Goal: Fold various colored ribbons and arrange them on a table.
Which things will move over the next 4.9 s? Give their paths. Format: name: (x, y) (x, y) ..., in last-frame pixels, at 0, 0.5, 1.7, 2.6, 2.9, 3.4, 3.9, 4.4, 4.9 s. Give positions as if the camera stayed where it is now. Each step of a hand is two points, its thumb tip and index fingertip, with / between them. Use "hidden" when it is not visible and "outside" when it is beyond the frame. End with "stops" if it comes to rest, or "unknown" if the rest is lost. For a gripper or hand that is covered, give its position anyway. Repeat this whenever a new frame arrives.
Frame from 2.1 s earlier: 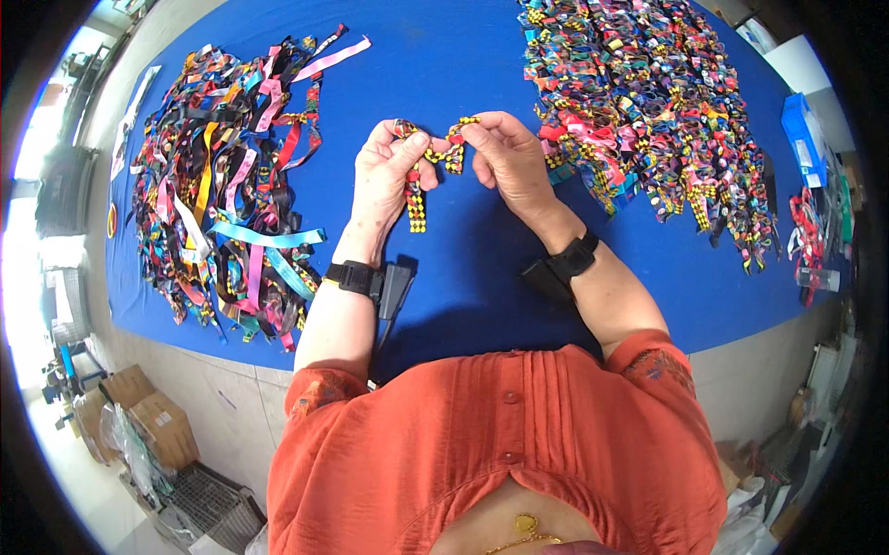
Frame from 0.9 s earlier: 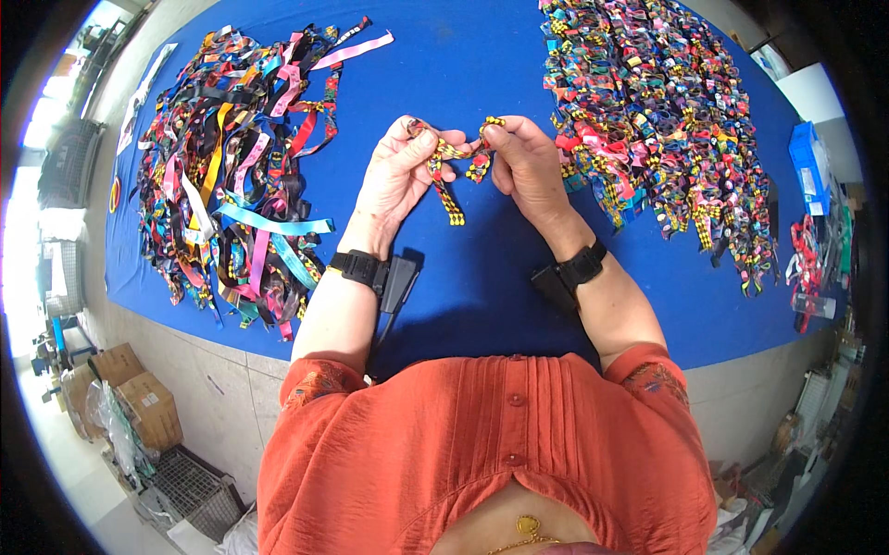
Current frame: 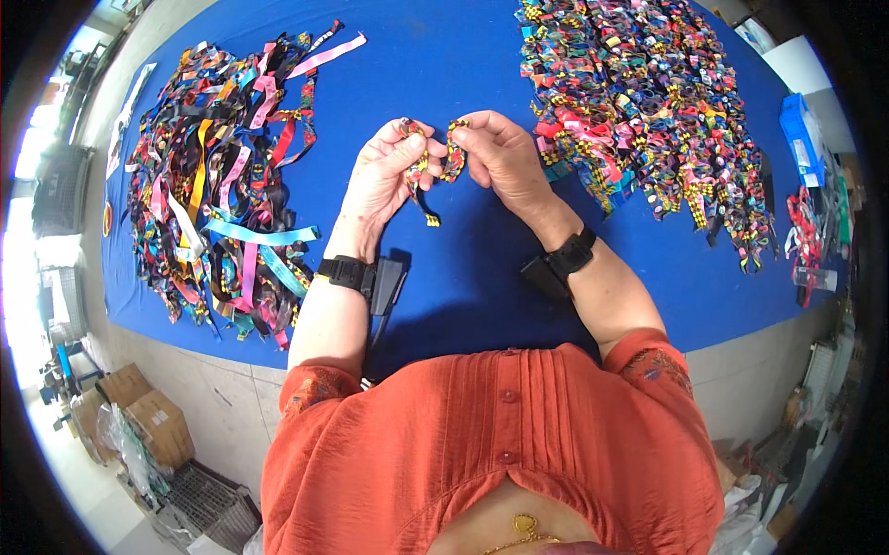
yellow and black checkered ribbon: (435, 164) (434, 160) (433, 150) (421, 150) (424, 148) (439, 163) (440, 156) (428, 144) (431, 143)
left hand: (419, 134)/(429, 130) (412, 135)/(430, 122) (416, 133)/(431, 124) (405, 126)/(412, 123) (415, 132)/(421, 132) (439, 156)/(435, 148) (440, 149)/(432, 145) (433, 138)/(424, 138) (436, 146)/(434, 140)
right hand: (459, 131)/(456, 132) (459, 127)/(453, 129) (451, 140)/(448, 122) (441, 153)/(433, 149) (431, 157)/(432, 159) (444, 141)/(443, 157) (446, 136)/(440, 144) (438, 150)/(436, 139) (444, 148)/(442, 135)

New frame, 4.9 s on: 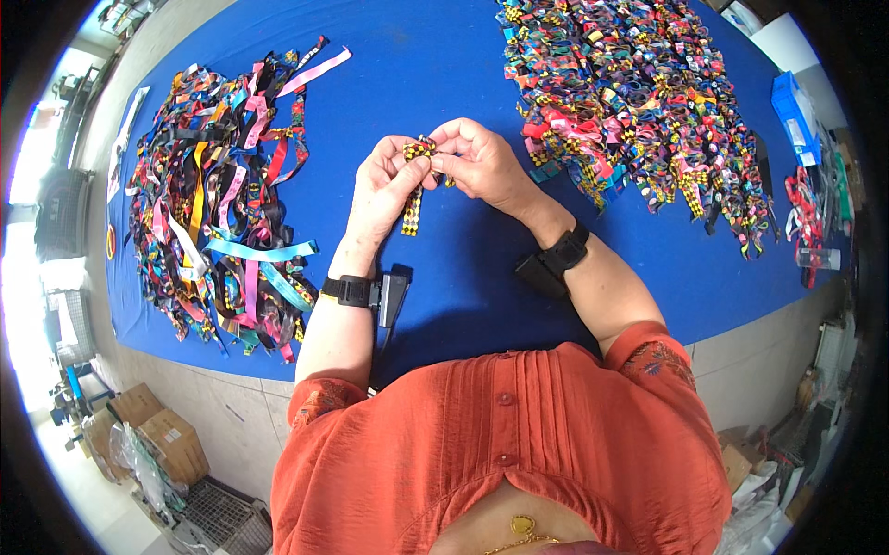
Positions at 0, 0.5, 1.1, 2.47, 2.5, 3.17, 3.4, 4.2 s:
yellow and black checkered ribbon: (421, 153) (422, 154) (429, 170) (428, 158) (428, 158) (419, 157) (431, 161) (431, 160)
left hand: (425, 155)/(423, 149) (427, 159)/(424, 145) (437, 169)/(435, 158) (423, 149)/(422, 152) (422, 148)/(422, 152) (406, 146)/(404, 139) (419, 156)/(414, 146) (426, 158)/(425, 151)
right hand: (434, 156)/(431, 144) (441, 151)/(437, 135) (434, 147)/(432, 157) (433, 156)/(436, 153) (434, 156)/(436, 153) (444, 143)/(436, 144) (437, 136)/(434, 149) (441, 155)/(436, 158)

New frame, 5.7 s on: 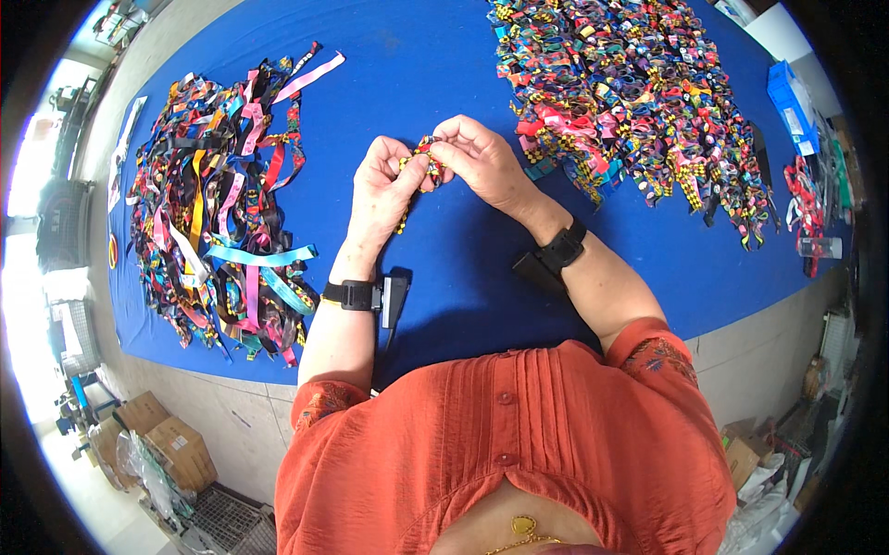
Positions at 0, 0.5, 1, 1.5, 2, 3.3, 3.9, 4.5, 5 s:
yellow and black checkered ribbon: (428, 161) (425, 163) (431, 161) (421, 172) (418, 172) (472, 205) (495, 222) (481, 175) (461, 186)
left hand: (425, 156)/(414, 158) (421, 156)/(414, 156) (431, 158)/(426, 159) (418, 158)/(415, 155) (429, 177)/(408, 177) (453, 202)/(448, 214) (460, 225)/(463, 223) (457, 212)/(454, 202) (436, 187)/(451, 186)
right hand: (434, 147)/(433, 146) (434, 165)/(434, 155) (439, 156)/(438, 149) (441, 169)/(439, 170) (442, 167)/(440, 167) (467, 178)/(462, 194) (473, 198)/(458, 202) (497, 151)/(491, 154) (496, 173)/(490, 166)

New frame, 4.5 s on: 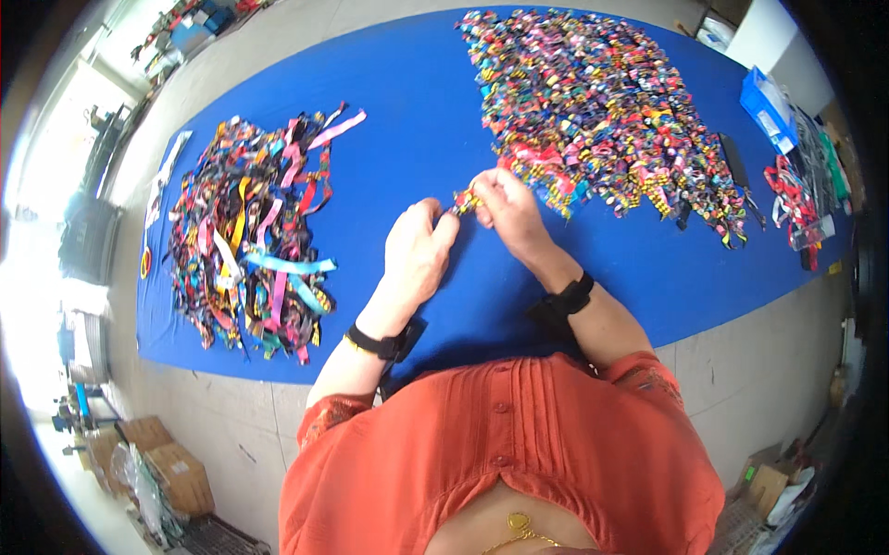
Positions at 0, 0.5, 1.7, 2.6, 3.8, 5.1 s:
yellow and black checkered ribbon: (465, 201) (448, 207) (445, 225) (444, 220) stops
left hand: (447, 230)/(444, 221) (428, 207)/(441, 209) (443, 218)/(432, 208) (447, 219)/(437, 208) (440, 214)/(437, 204) (446, 213)/(456, 210)
right hand: (477, 182)/(474, 186) (473, 195)/(469, 191) (461, 220)/(453, 214) (467, 203)/(470, 198) (458, 224)/(453, 246) (456, 221)/(460, 221)

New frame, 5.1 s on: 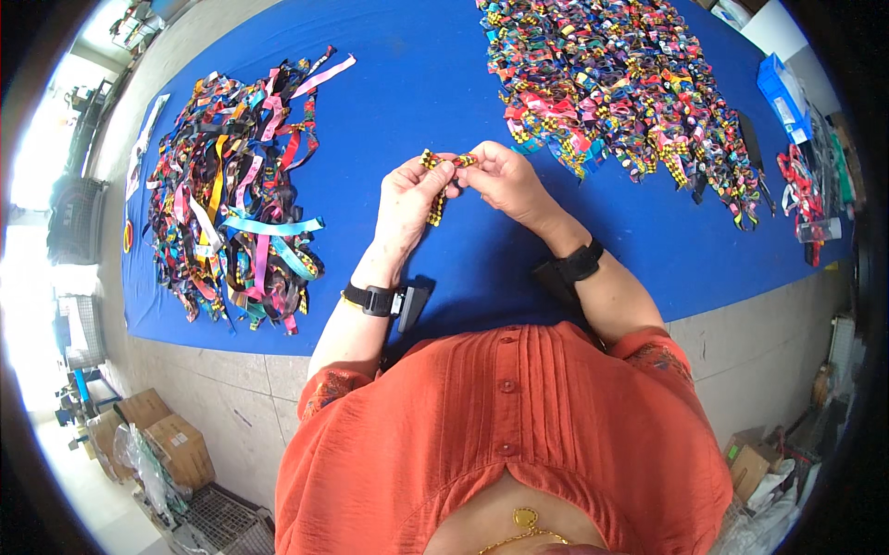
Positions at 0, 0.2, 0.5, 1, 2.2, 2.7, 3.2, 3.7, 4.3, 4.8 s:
yellow and black checkered ribbon: (447, 165) (443, 164) (448, 171) (465, 171) (459, 160) (458, 164) (479, 176) (471, 180) (459, 168) (463, 172)
left hand: (448, 163)/(458, 160) (434, 157)/(448, 155) (443, 163)/(444, 158) (451, 167)/(458, 162) (446, 160)/(454, 156) (440, 161)/(449, 167) (458, 188)/(467, 184) (458, 192)/(443, 157) (451, 165)/(448, 176) (454, 167)/(444, 186)
right hand: (459, 172)/(463, 172) (460, 172)/(467, 170) (462, 159)/(464, 161) (474, 147)/(476, 154) (484, 142)/(471, 139) (474, 151)/(473, 156) (470, 153)/(469, 157) (458, 169)/(455, 168) (482, 157)/(473, 141) (474, 163)/(469, 158)

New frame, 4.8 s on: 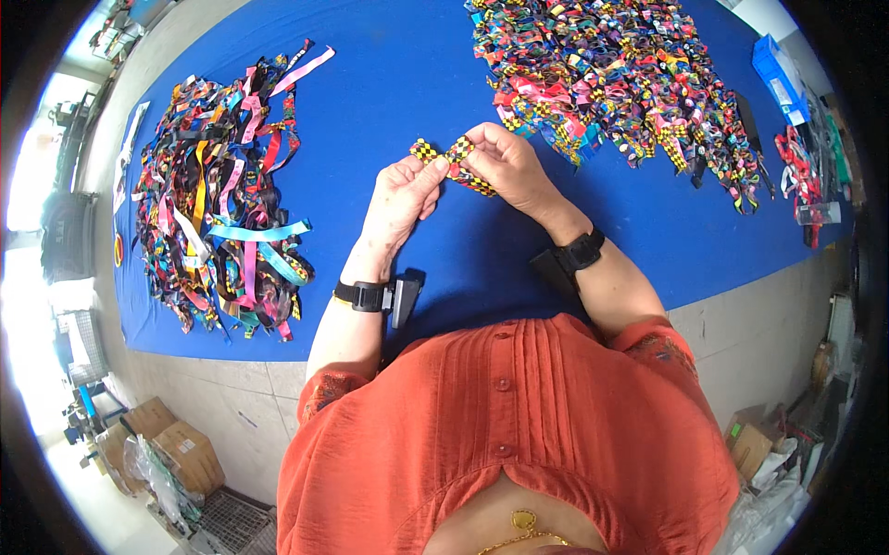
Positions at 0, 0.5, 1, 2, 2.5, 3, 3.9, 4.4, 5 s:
yellow and black checkered ribbon: (453, 164) (469, 184) (466, 181) (449, 163) (451, 159) (452, 156) (445, 161) stops
left hand: (443, 159)/(434, 179) (465, 182)/(453, 201) (469, 186)/(462, 201) (449, 164)/(435, 187) (449, 163)/(442, 185) (443, 170)/(456, 172) (426, 157)/(431, 161) (445, 164)/(447, 162) (442, 164)/(432, 179)
right hand: (464, 153)/(458, 149) (462, 157)/(458, 154) (455, 155)/(462, 157) (455, 158)/(451, 156) (459, 152)/(457, 153) (466, 143)/(468, 143) (459, 150)/(457, 149) (456, 153)/(455, 153) (450, 164)/(451, 165)

